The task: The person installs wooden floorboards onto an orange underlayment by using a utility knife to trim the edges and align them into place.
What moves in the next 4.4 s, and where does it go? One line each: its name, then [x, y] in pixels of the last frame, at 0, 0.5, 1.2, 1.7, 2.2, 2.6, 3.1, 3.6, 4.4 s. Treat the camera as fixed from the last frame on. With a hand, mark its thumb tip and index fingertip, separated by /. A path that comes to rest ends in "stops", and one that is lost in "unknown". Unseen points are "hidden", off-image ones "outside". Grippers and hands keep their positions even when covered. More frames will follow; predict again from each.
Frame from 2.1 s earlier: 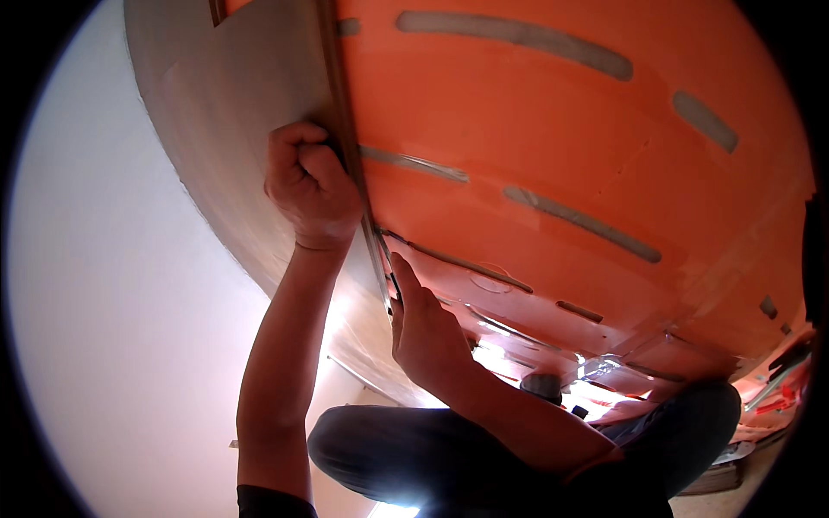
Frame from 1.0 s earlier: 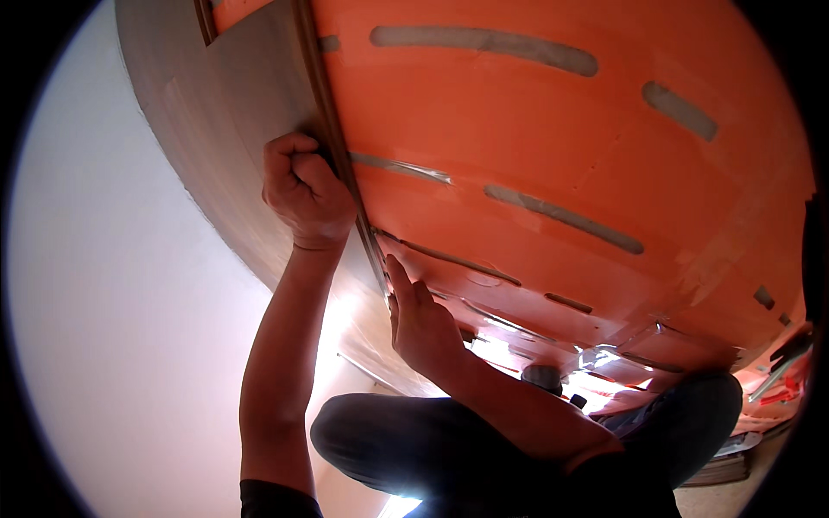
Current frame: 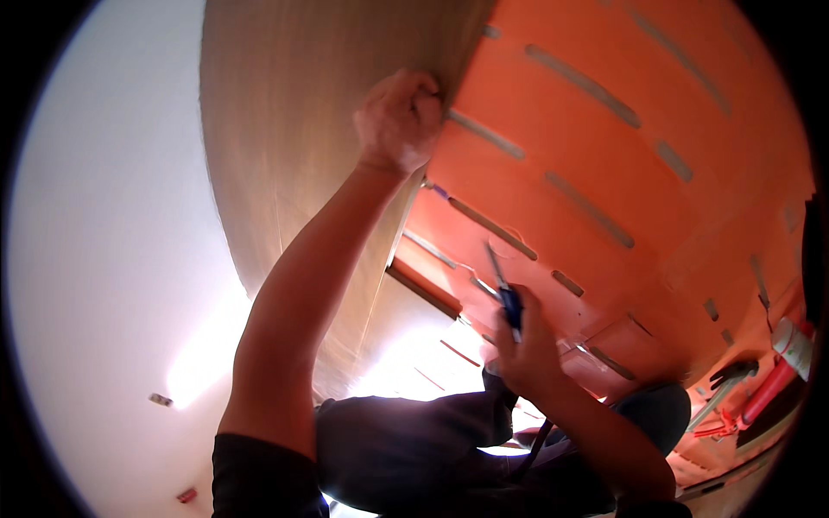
blue utility knife: [510, 303] [558, 293] [575, 287] [556, 277] [504, 273] [463, 227] [460, 222] [459, 226] [461, 231]
left hand: [418, 91]/[426, 91] [410, 184]/[411, 161] [401, 174]/[404, 164] [404, 172]/[409, 162] [406, 103]/[403, 98] stops
right hand: [496, 317]/[507, 287] [551, 316]/[558, 280] [567, 316]/[568, 285] [547, 302]/[552, 278] [505, 287]/[508, 252] [464, 239]/[466, 203] [460, 235]/[459, 205] [461, 239]/[459, 207] [465, 243]/[459, 209]

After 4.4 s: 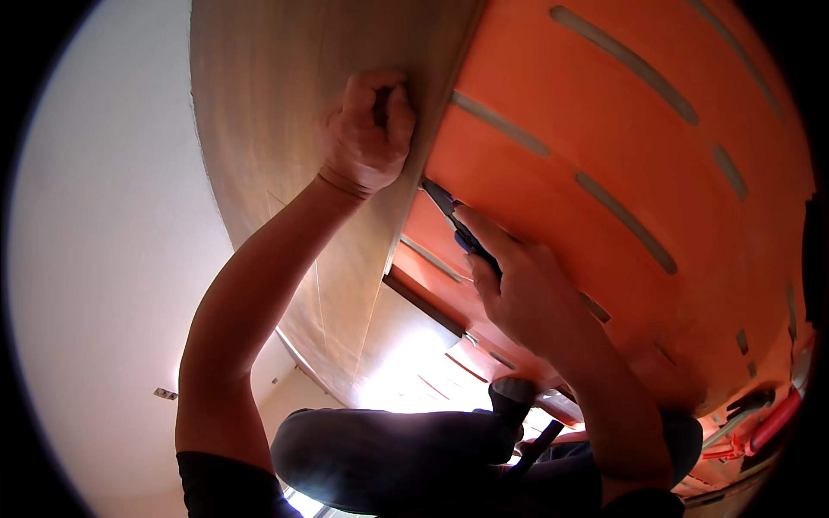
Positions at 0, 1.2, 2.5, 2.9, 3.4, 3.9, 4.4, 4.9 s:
blue utility knife: [470, 242] [476, 238] [408, 244] [410, 245] [417, 243] [432, 254] [449, 300] [449, 300]
left hand: [397, 88]/[394, 80] [390, 93]/[384, 82] [389, 90]/[385, 82] [393, 91]/[392, 82] [397, 95]/[394, 84] [412, 100]/[408, 91] [420, 95]/[420, 88] [421, 93]/[418, 89]
right hand: [475, 257]/[468, 215] [478, 261]/[473, 212] [388, 267]/[422, 245] [396, 270]/[433, 248] [406, 269]/[436, 253] [425, 284]/[444, 263] [452, 227]/[466, 197] [449, 201]/[454, 183]

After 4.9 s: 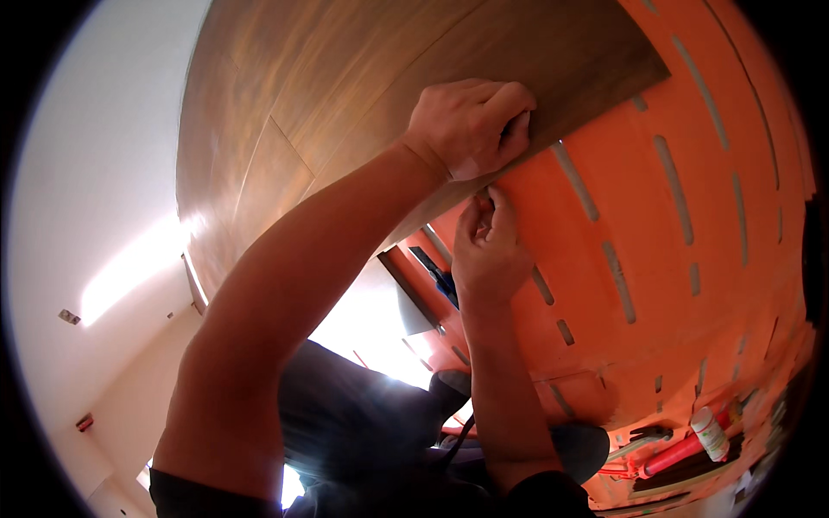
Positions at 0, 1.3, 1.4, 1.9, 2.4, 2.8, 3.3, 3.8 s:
small beige lump of dried adhesive: [482, 193] [479, 195] [478, 194] [477, 195] [472, 197] [460, 226] [574, 361] [618, 418]
left hand: [516, 110]/[520, 108] [518, 114]/[524, 108] [518, 114]/[523, 108] [514, 113]/[522, 108] [513, 112]/[521, 107] [511, 115]/[518, 110] [508, 102]/[508, 92] [586, 416]/[613, 385]
right hand: [475, 203]/[488, 191] [480, 200]/[483, 199] [479, 200]/[484, 196] [475, 199]/[482, 196] [472, 205]/[474, 207] [467, 238]/[474, 237] [566, 360]/[578, 357] [624, 401]/[613, 394]

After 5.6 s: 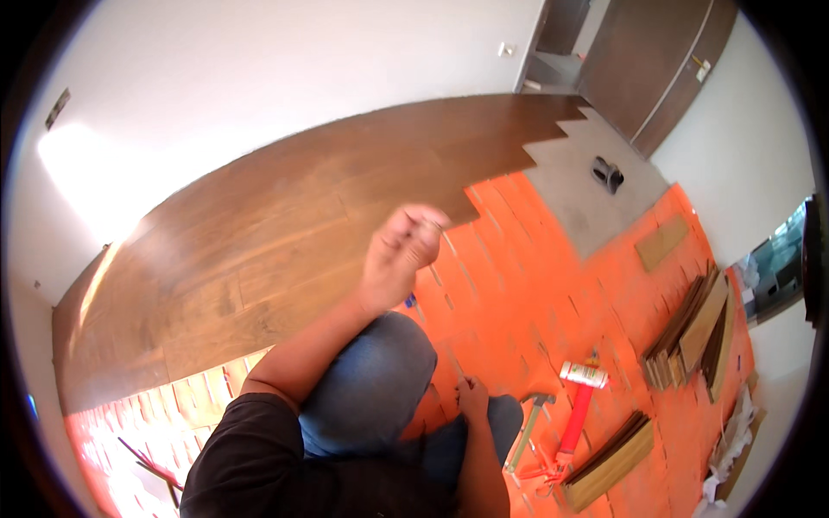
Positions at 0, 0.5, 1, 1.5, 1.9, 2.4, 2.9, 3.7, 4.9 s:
blue utility knife: [409, 300] [409, 300] [394, 281] [553, 267] [567, 271] [554, 288] [552, 292] [485, 190] [485, 185]
left hand: [431, 232]/[441, 223] [379, 187]/[387, 192] [429, 216]/[435, 220] [454, 204]/[453, 206] [448, 211]/[449, 212] [444, 211]/[444, 214] [500, 162]/[500, 165] [507, 156]/[505, 159] [510, 155]/[507, 157]
right hand: [461, 379]/[458, 380] [434, 346]/[436, 349] [395, 298]/[403, 290] [547, 265]/[548, 269] [562, 265]/[560, 271] [548, 283]/[550, 287] [545, 288]/[548, 291] [479, 189]/[483, 194] [477, 192]/[483, 189]

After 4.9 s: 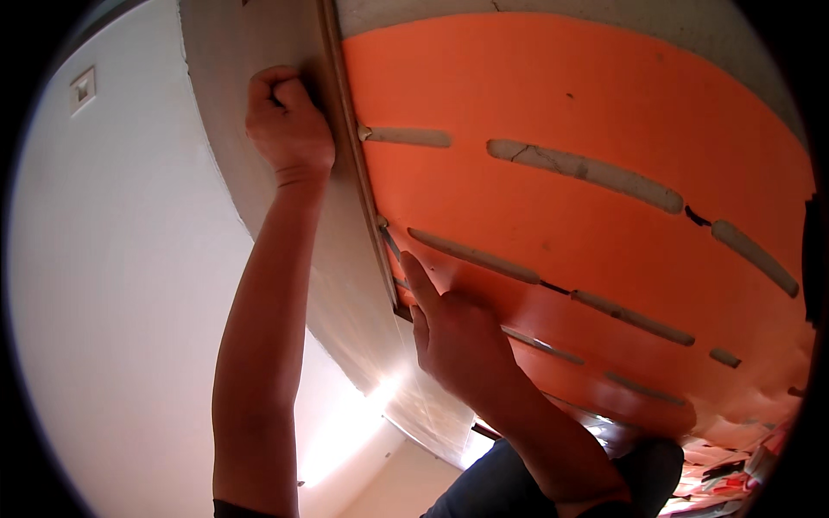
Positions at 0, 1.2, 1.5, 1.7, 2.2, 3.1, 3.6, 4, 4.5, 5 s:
blue utility knife: [402, 262] [402, 291] [411, 288] [404, 293] [393, 289] [447, 272] [432, 248] [432, 247] [432, 235] [401, 196]
left hand: [280, 80]/[296, 74] [279, 82]/[294, 74] [280, 83]/[294, 74] [279, 83]/[295, 75] [279, 83]/[293, 73] [297, 73]/[312, 70] [321, 66]/[327, 63] [298, 68]/[308, 67] [299, 69]/[311, 71] [301, 75]/[312, 67]
right hand: [420, 316]/[413, 261] [428, 340]/[402, 298] [410, 313]/[421, 256] [407, 322]/[416, 268] [410, 323]/[402, 265] [443, 292]/[454, 248] [448, 262]/[435, 217] [445, 259]/[437, 219] [438, 255]/[439, 188] [399, 225]/[415, 150]

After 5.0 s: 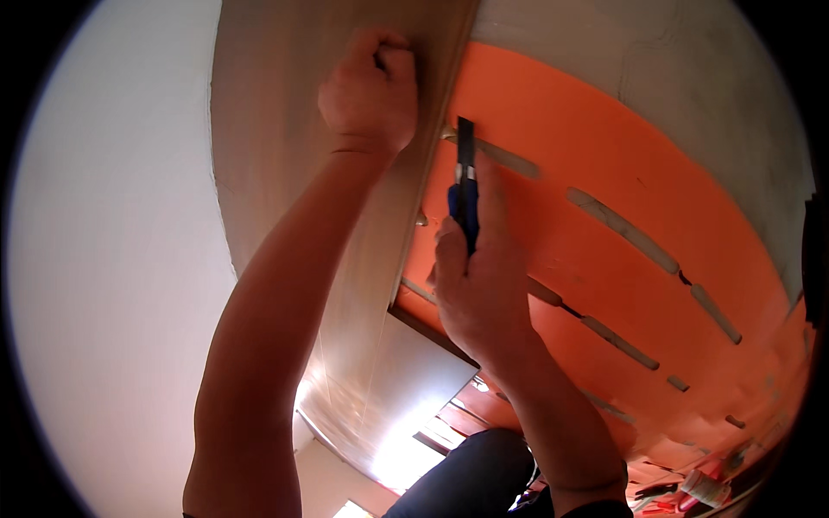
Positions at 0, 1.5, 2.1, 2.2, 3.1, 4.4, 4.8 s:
blue utility knife: [464, 205] [422, 220] [454, 339] stops
left hand: [385, 48]/[394, 46] [365, 49]/[376, 46] [395, 52]/[405, 55] [400, 48]/[410, 53] [405, 47]/[414, 52] stops
right hand: [450, 231]/[476, 166] [411, 284]/[447, 214] [432, 168]/[449, 122] [437, 187]/[454, 140] [453, 149]/[468, 135] [459, 145]/[473, 134] [451, 139]/[471, 131]

